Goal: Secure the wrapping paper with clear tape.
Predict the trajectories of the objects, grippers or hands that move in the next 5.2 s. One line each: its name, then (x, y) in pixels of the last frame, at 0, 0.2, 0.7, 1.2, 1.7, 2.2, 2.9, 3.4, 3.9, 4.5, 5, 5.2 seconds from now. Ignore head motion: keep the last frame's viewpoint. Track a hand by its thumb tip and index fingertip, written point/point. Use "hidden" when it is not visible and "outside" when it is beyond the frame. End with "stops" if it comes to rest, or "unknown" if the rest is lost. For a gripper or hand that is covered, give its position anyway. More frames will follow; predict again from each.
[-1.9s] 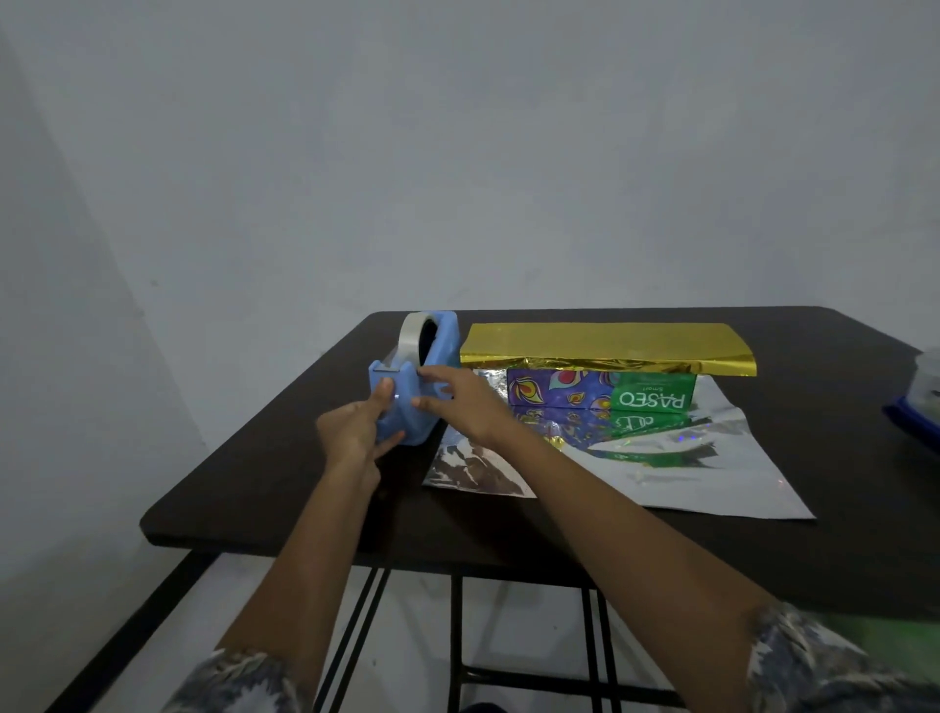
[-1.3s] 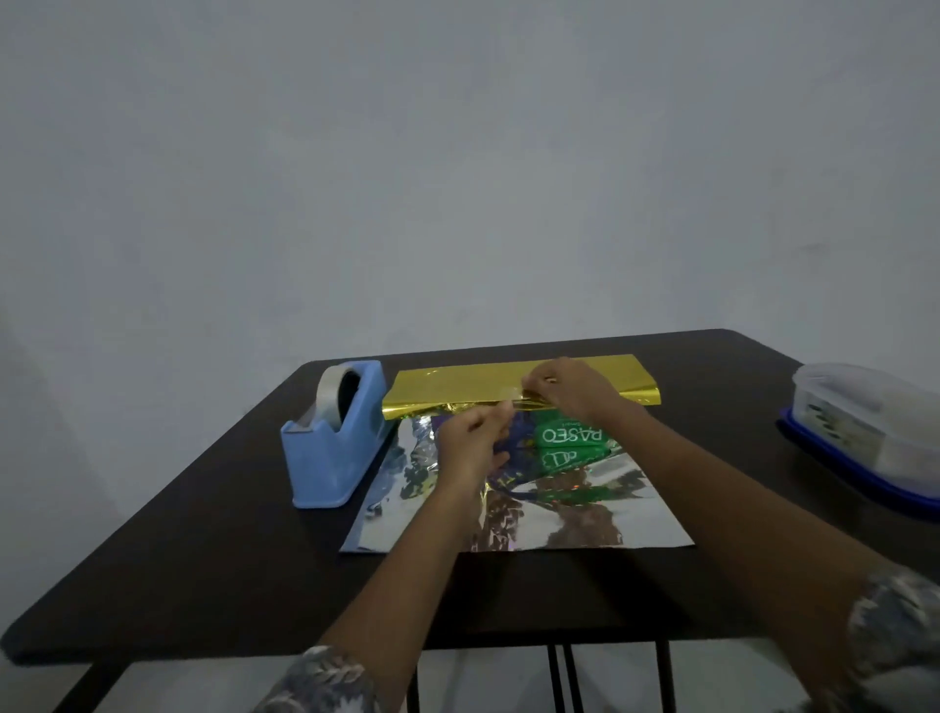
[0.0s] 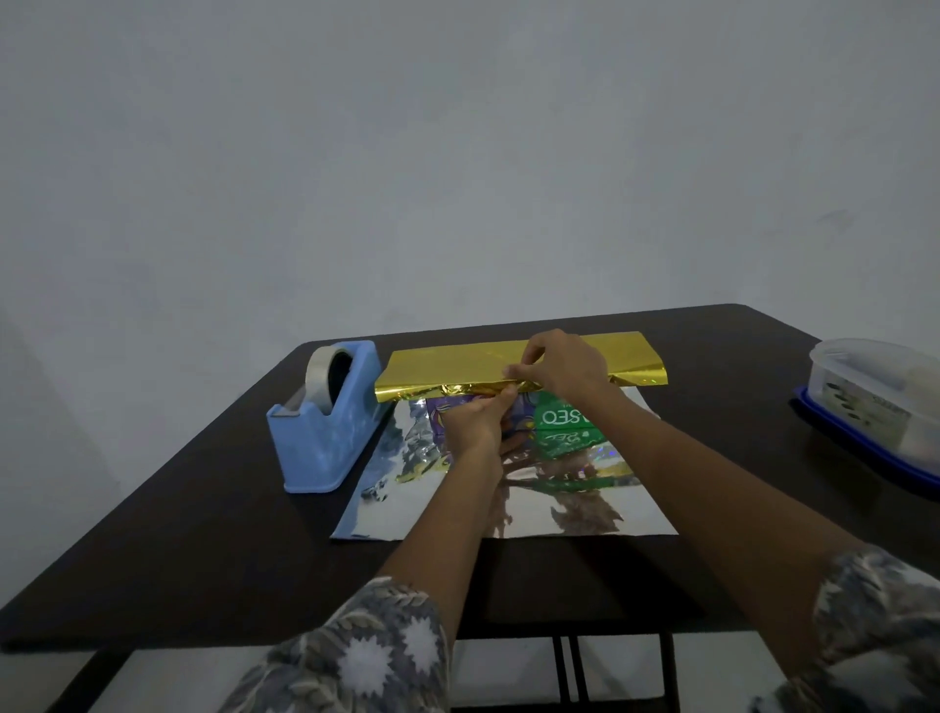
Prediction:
gold foil wrapping paper: (514, 375) (510, 376) (509, 372) (513, 375) (516, 385) (509, 391) (516, 381) (521, 386) (472, 399) (519, 382) (557, 383) (560, 384)
left hand: (517, 389)/(515, 406) (515, 386)/(510, 408) (512, 387)/(502, 426) (533, 417)/(519, 437) (543, 451)/(520, 444) (397, 366)/(405, 361) (420, 340)/(426, 331) (495, 346)/(493, 342) (462, 365)/(431, 359) (539, 382)/(510, 396) (550, 375)/(534, 376) (556, 407)/(546, 342)
right hand: (500, 365)/(526, 369) (501, 365)/(525, 367) (498, 365)/(524, 369) (525, 338)/(536, 330) (555, 456)/(553, 437) (609, 366)/(614, 368) (604, 343)/(618, 352) (603, 344)/(607, 356) (647, 319)/(645, 329) (550, 340)/(559, 354) (603, 402)/(590, 363) (606, 402)/(592, 365)

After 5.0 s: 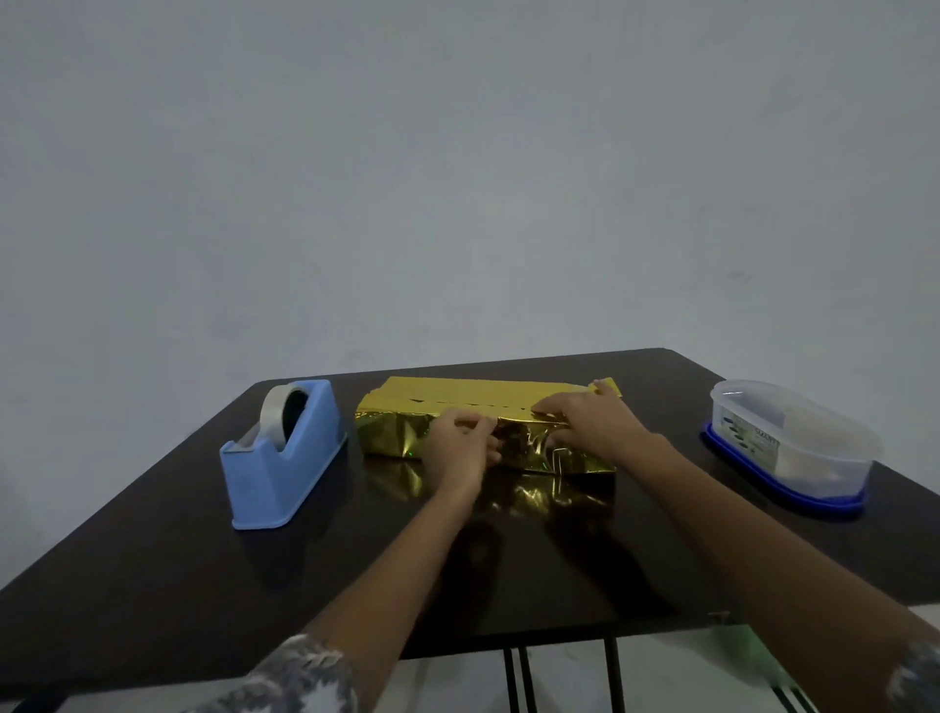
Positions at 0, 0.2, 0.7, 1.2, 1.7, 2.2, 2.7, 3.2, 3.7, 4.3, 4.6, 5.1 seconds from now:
gold foil wrapping paper: (499, 419) (502, 420) (501, 421) (498, 423) (502, 416) (486, 431) (480, 438) (467, 434) stops
left hand: (491, 412)/(478, 413) (498, 441)/(490, 382) (494, 434)/(495, 401) (494, 434)/(493, 397) (497, 425)/(489, 426) (455, 460)/(448, 410) (438, 467)/(433, 422) (451, 460)/(447, 391) (465, 449)/(467, 415) (273, 398)/(244, 410) (267, 432)/(250, 440) (248, 413)/(241, 419)
right hand: (541, 436)/(529, 401) (543, 436)/(531, 403) (604, 406)/(600, 379) (619, 397)/(630, 366) (541, 388)/(552, 331) (515, 440)/(506, 396) (495, 450)/(507, 373) (471, 445)/(473, 400) (467, 436)/(471, 392) (469, 440)/(467, 402) stops

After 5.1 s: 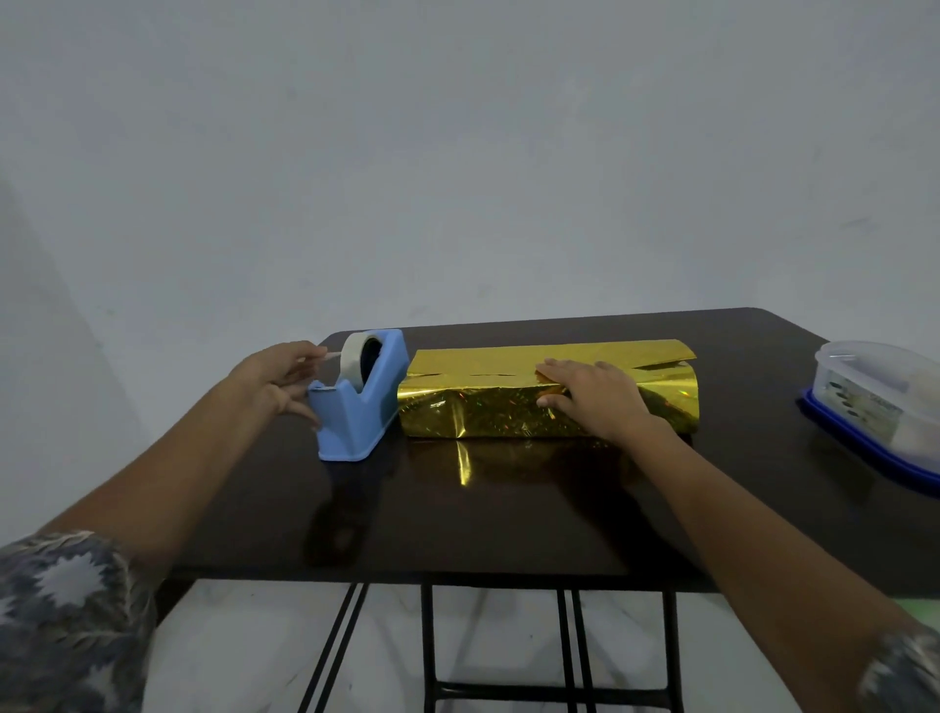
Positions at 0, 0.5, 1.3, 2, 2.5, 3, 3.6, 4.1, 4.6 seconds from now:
gold foil wrapping paper: (536, 391) (536, 391) (538, 390) (537, 390) (538, 389) (553, 388) stops
strip of clear tape: (329, 356) (325, 361) (309, 387) (331, 401) (502, 331) (557, 360) (559, 372) stops
left hand: (330, 356)/(325, 361) (328, 347)/(324, 360) (313, 376)/(312, 385) (339, 404)/(319, 425) (501, 327)/(478, 365) (563, 358)/(521, 364) (560, 364)/(520, 357) stops
right hand: (535, 393)/(535, 356) (537, 394)/(537, 357) (537, 392)/(537, 356) (536, 394)/(536, 359) (535, 397)/(545, 358) (542, 399)/(565, 370) (538, 397)/(568, 366) (539, 398)/(565, 343) (538, 398)/(562, 342)

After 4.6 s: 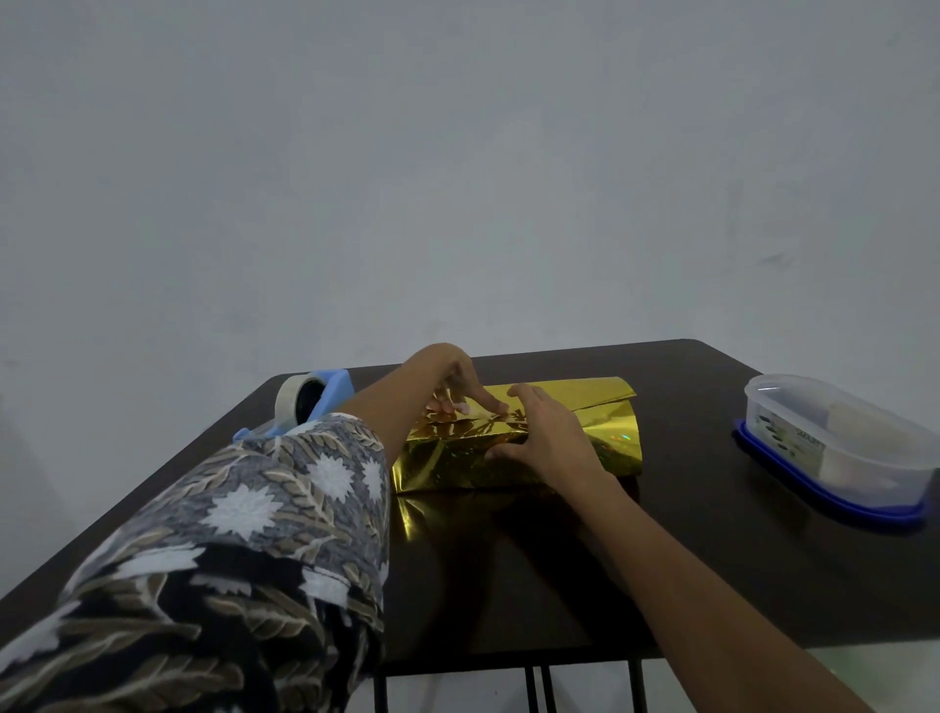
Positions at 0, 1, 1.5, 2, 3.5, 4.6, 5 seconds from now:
gold foil wrapping paper: (502, 434) (499, 433) (498, 434) (495, 434) (489, 436) stops
strip of clear tape: (504, 413) (494, 413) (492, 415) (488, 420) (488, 403) (441, 347) (449, 365)
left hand: (507, 406)/(461, 400) (483, 411)/(466, 409) (481, 413)/(460, 411) (477, 418)/(459, 417) (491, 391)/(484, 394) (448, 357)/(441, 351) (454, 378)/(444, 366)
right hand: (482, 445)/(505, 385) (483, 442)/(501, 411) (482, 442)/(500, 412) (482, 446)/(501, 411) (494, 464)/(490, 393) (488, 445)/(490, 377) (502, 442)/(503, 403)

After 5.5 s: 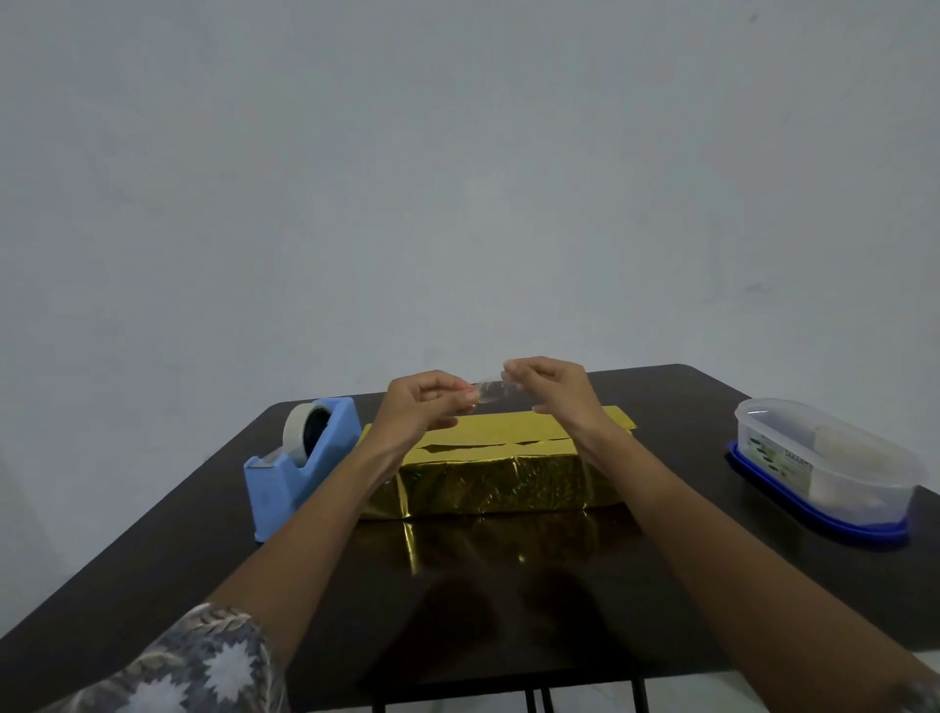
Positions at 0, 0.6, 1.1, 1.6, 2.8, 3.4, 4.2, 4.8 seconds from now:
strip of clear tape: (492, 391) (488, 396) (471, 397) (494, 399) (511, 431) (513, 434) stops
left hand: (473, 394)/(473, 391) (471, 402)/(471, 401) (426, 335)/(447, 378) (483, 398)/(481, 403) (512, 417)/(494, 425) (511, 427)/(492, 427) (519, 427)/(500, 429) (509, 434)/(493, 428)
right hand: (505, 363)/(497, 368) (499, 379)/(504, 384) (493, 376)/(496, 384) (498, 380)/(503, 386) (515, 460)/(527, 410) (515, 460)/(525, 414) (511, 457)/(525, 421) (511, 460)/(524, 423)

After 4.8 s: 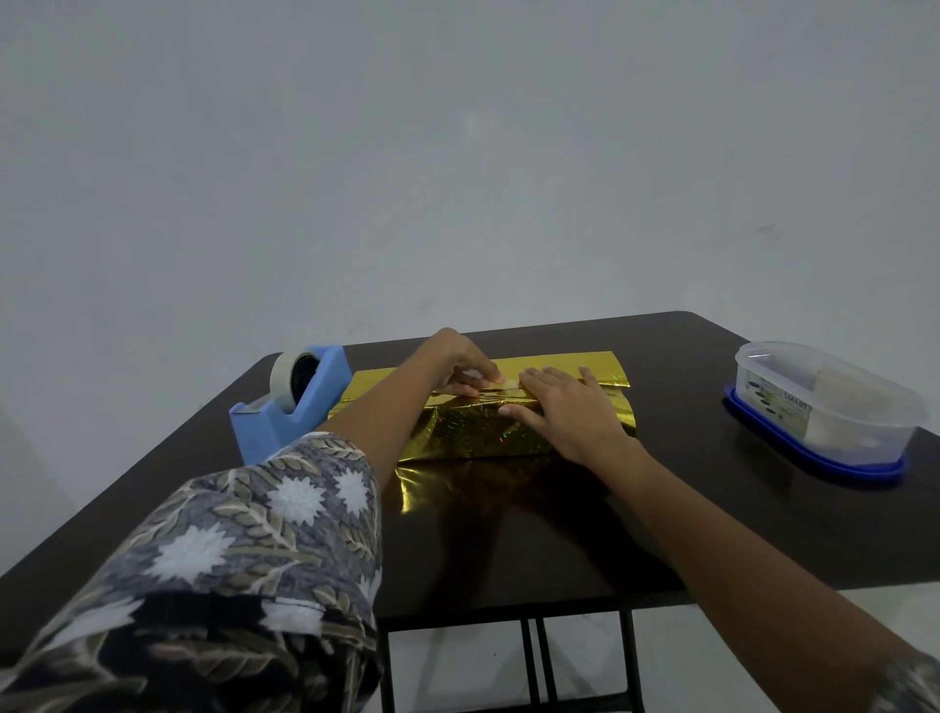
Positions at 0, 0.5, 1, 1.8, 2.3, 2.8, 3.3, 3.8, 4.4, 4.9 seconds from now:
left hand: (500, 380)/(483, 373) (499, 385)/(483, 378) (503, 382)/(476, 375) (453, 335)/(439, 350) (478, 408)/(471, 382) (301, 333)/(273, 325) (276, 396)/(258, 410) (274, 396)/(263, 404) (248, 405)/(242, 416) (241, 408)/(242, 428)
right hand: (501, 405)/(516, 369) (501, 404)/(517, 368) (501, 406)/(518, 370) (504, 410)/(499, 353) (500, 407)/(506, 376) (451, 386)/(465, 333) (247, 432)/(280, 404) (258, 427)/(289, 402) (249, 431)/(285, 404) (256, 430)/(287, 403)

